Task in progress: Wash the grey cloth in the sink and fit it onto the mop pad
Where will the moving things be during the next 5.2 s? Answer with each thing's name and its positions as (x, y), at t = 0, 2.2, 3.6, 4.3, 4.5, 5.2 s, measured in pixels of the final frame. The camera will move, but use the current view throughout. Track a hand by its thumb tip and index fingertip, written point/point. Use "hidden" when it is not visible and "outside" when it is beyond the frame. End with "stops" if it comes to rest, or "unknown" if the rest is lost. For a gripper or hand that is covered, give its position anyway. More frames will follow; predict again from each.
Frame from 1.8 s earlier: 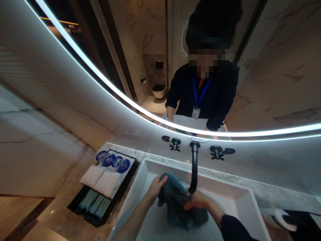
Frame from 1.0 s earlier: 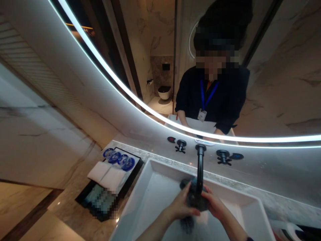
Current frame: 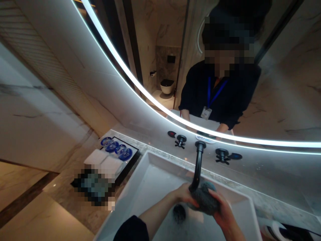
grey cloth: (205, 198) (181, 190) (185, 189) (194, 199) (194, 200) (180, 186)
left hand: (200, 212)/(203, 195) (183, 181)/(183, 182) (160, 174)/(159, 168) (159, 200)/(160, 185) (164, 187)/(160, 174) (183, 179)/(181, 176)
right hand: (209, 190)/(205, 187) (174, 195)/(175, 191) (185, 193)/(185, 181) (198, 207)/(193, 186) (198, 207)/(195, 187) (181, 190)/(182, 179)

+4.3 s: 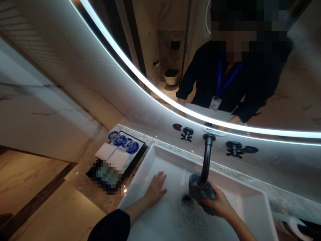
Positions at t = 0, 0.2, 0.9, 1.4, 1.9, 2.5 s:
grey cloth: (202, 191) (201, 192) (187, 178) (198, 180) (171, 171) (179, 172)
left hand: (166, 190)/(167, 176) (171, 179)/(167, 166) (190, 172)/(188, 169) (195, 177)/(186, 169) (173, 168)/(163, 163) (183, 173)/(176, 169)
right hand: (206, 199)/(201, 179) (206, 200)/(202, 180) (188, 183)/(189, 172) (208, 179)/(199, 177) (204, 181)/(203, 182) (191, 212)/(181, 197)

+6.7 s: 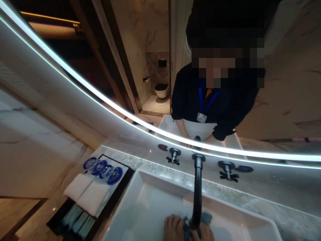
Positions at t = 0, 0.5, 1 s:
grey cloth: (193, 225) (185, 219) (185, 218)
left hand: (180, 227)/(183, 223) (187, 211)/(185, 207) (182, 219)/(185, 219)

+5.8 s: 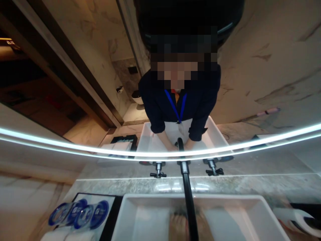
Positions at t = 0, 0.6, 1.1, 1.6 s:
grey cloth: hidden hidden (192, 239) outside

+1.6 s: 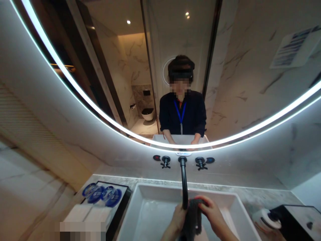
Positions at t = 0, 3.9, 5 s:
right hand: (199, 203)/(196, 198) (187, 198)/(188, 201) (205, 233)/(200, 220)

